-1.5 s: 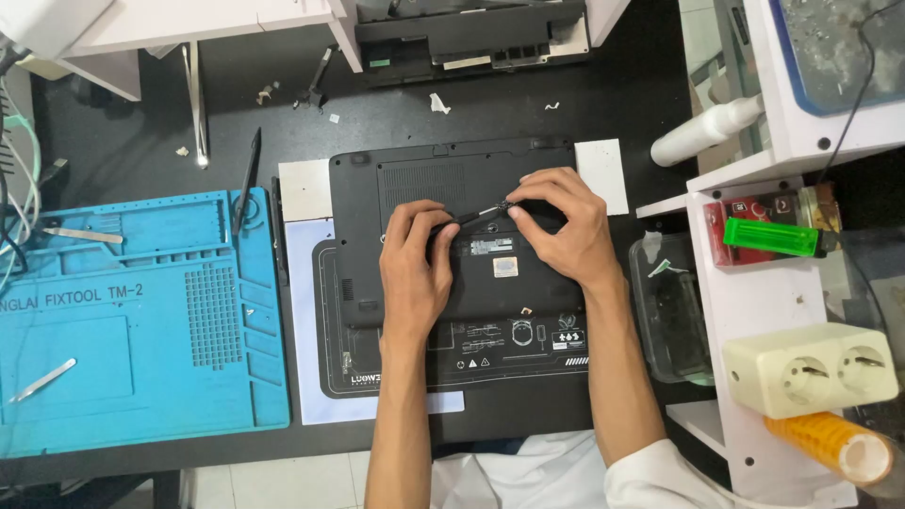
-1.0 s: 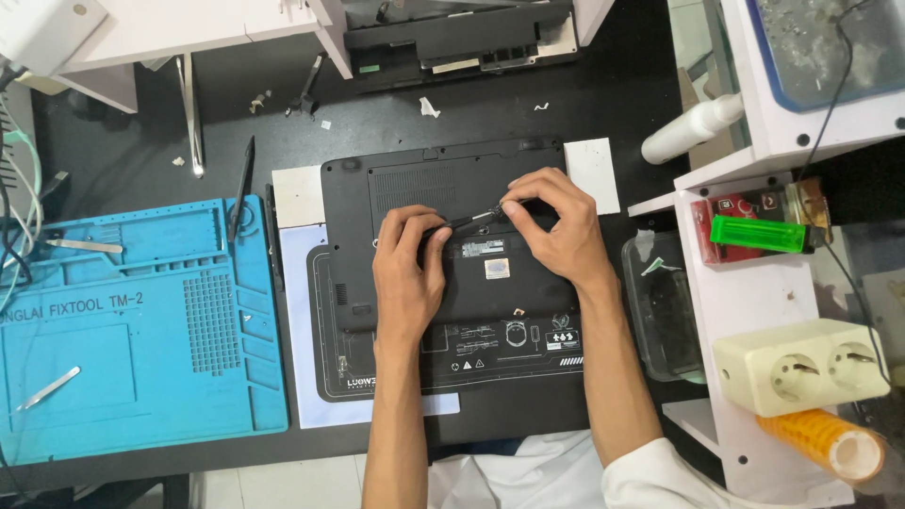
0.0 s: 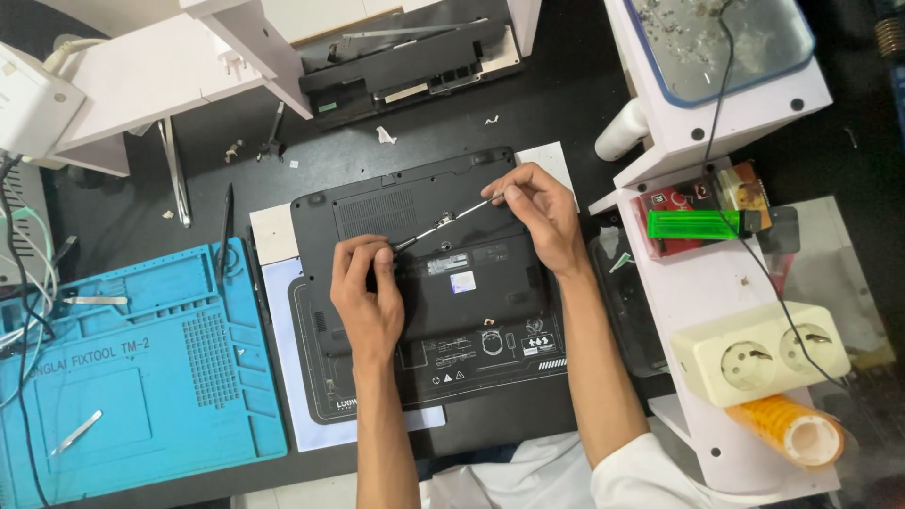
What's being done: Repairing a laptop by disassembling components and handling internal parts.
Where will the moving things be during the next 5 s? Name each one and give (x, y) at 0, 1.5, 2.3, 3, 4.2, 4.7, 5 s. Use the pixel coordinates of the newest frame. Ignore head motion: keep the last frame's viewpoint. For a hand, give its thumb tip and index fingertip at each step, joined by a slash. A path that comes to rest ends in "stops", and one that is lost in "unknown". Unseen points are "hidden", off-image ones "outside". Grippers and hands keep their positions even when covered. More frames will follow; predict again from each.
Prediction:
black-handled screwdriver with screws clinging to its shaft: (420, 236) (430, 210) (484, 185) (531, 164) (529, 162) hidden hidden
left hand: (383, 246)/(389, 246) (415, 226)/(422, 211) (490, 217)/(501, 176) (508, 235)/(510, 209) (517, 232)/(512, 213) (515, 232)/(520, 210) (521, 229)/(522, 199)
right hand: (508, 189)/(499, 195) (533, 165)/(530, 154) (514, 170)/(513, 150) (532, 161)/(521, 152) (524, 166)/(518, 153) stops

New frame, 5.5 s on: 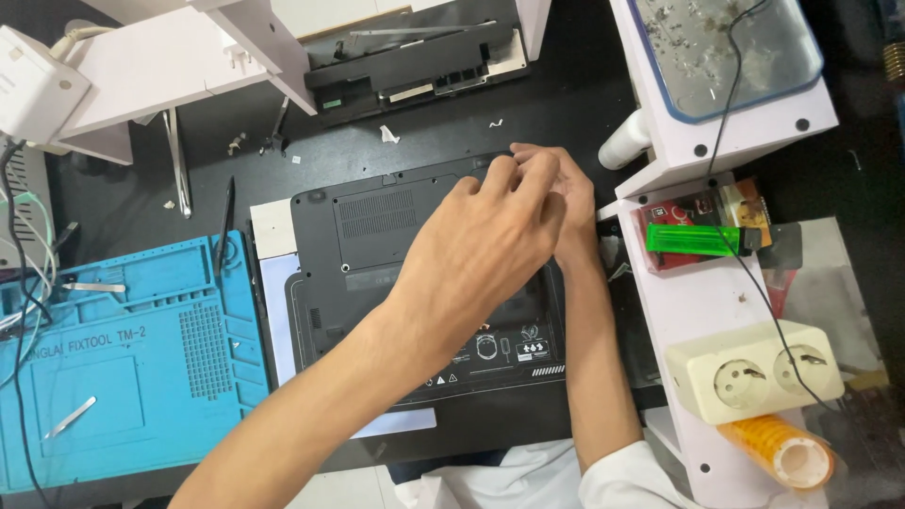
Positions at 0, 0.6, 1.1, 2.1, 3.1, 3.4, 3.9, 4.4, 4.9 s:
black-handled screwdriver with screws clinging to its shaft: hidden (412, 203) (417, 209) (402, 222) (392, 214) (404, 229) (404, 211) (385, 215) (375, 191)
left hand: (510, 228)/(522, 197) (375, 211)/(371, 212) (383, 216)/(384, 217) (373, 226)/(373, 229) (363, 223)/(359, 221) (378, 231)/(372, 228) (383, 225)/(375, 219) (355, 226)/(340, 217) (333, 200)/(312, 190)
right hand: (525, 175)/(520, 154) (505, 194)/(499, 175) (496, 193)/(492, 181) (443, 215)/(431, 198) (473, 190)/(462, 172) (480, 190)/(468, 170) (482, 190)/(469, 172) (447, 214)/(436, 160) (442, 196)/(431, 160)

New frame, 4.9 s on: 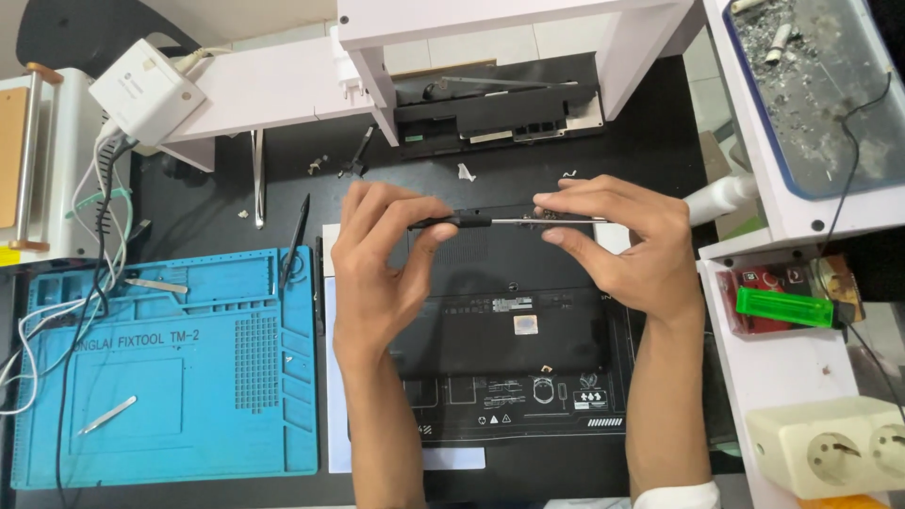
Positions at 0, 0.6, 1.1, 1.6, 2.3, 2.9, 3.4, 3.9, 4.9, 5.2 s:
black-handled screwdriver with screws clinging to its shaft: (492, 222) (470, 218) (466, 222) (465, 231) (470, 240) (468, 243) (470, 244) (466, 241) (422, 224) (431, 230)
left hand: (454, 225)/(440, 213) (434, 217)/(419, 211) (433, 223)/(419, 219) (432, 227)/(420, 232) (439, 233)/(421, 248) (432, 226)/(415, 260) (445, 247)/(426, 256) (432, 238)/(422, 257) (388, 229)/(375, 230) (400, 232)/(385, 229)
right hand: (547, 235)/(549, 201) (524, 238)/(537, 203) (510, 237)/(519, 209) (508, 239)/(515, 207) (506, 238)/(511, 216) (499, 245)/(504, 224) (502, 246)/(507, 225) (502, 245)/(509, 223) (546, 201)/(555, 190) (544, 203)/(550, 193)

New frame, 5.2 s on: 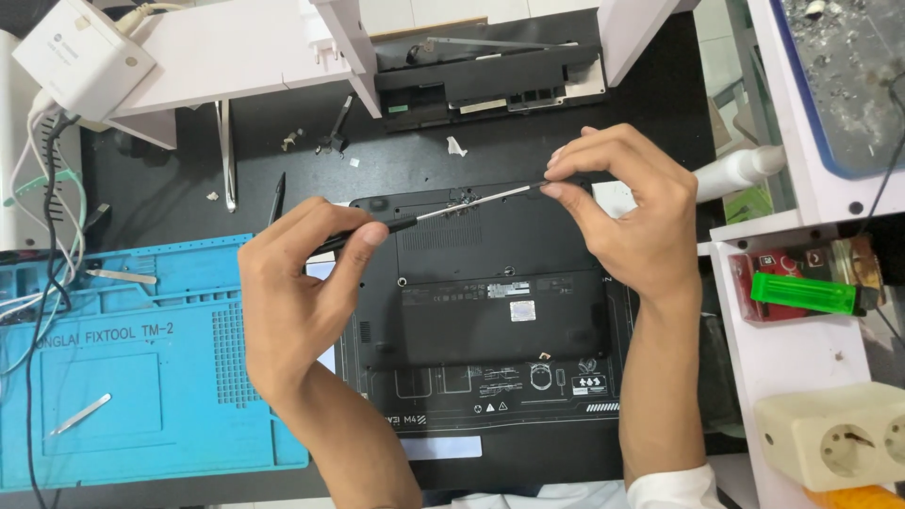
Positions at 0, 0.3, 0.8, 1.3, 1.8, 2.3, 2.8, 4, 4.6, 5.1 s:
black-handled screwdriver with screws clinging to its shaft: (419, 219) (416, 218) (424, 212) (616, 245) hidden hidden hidden hidden hidden hidden
left hand: (382, 223)/(366, 220) (379, 224)/(364, 223) (393, 225)/(374, 210) (603, 249)/(579, 245) (619, 269)/(651, 250) (630, 271)/(632, 255) (621, 273)/(620, 246) (638, 272)/(641, 252) (615, 250)/(625, 229) (597, 195)/(611, 180)
right hand: (549, 182)/(557, 172) (546, 182)/(556, 170) (554, 199)/(549, 165) (599, 147)/(581, 140) (596, 145)/(579, 139) (592, 152)/(578, 144) (590, 151)/(575, 146) (590, 150)/(577, 146) (590, 146)/(574, 144) (646, 131)/(583, 136)

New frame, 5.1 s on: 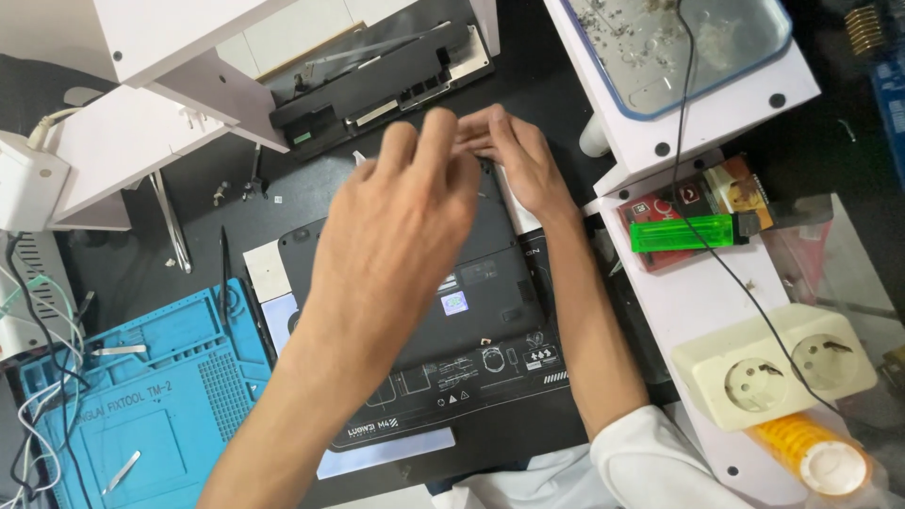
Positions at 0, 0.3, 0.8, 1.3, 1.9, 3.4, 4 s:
left hand: (427, 199)/(431, 184) (421, 167)/(431, 142) (452, 155)/(459, 124) (474, 154)/(472, 139) (483, 129)/(463, 118) (471, 141)/(475, 137) (476, 138)/(458, 138)
right hand: (501, 108)/(458, 129) (514, 99)/(468, 121) (516, 100)/(467, 123) (520, 104)/(476, 136) (518, 108)/(487, 149) (505, 125)/(487, 116) (521, 100)/(477, 111)

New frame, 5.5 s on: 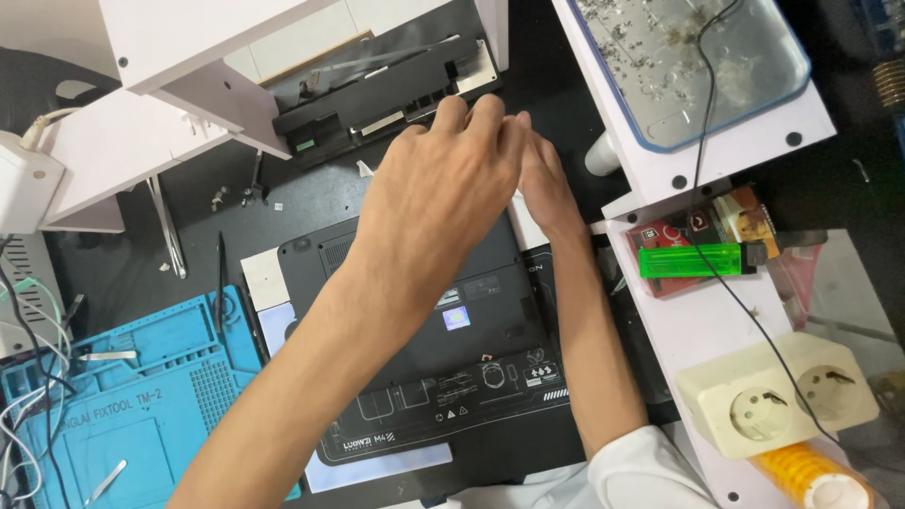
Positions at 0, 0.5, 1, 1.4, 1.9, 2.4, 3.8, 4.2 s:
black-handled screwdriver with screws clinging to its shaft: hidden hidden hidden hidden hidden (354, 225) (376, 237) (362, 242)
left hand: (459, 175)/(488, 116) (444, 161)/(447, 148) (449, 170)/(466, 139) (477, 174)/(489, 142) (438, 174)/(433, 161) (322, 233)/(323, 238) (352, 246)/(349, 262) (344, 254)/(340, 260)
right hand: (525, 121)/(484, 131) (525, 115)/(475, 132) (527, 114)/(476, 122) (523, 119)/(478, 134) (519, 117)/(469, 134) (459, 173)/(450, 148) (415, 218)/(412, 204) (406, 227)/(403, 208)

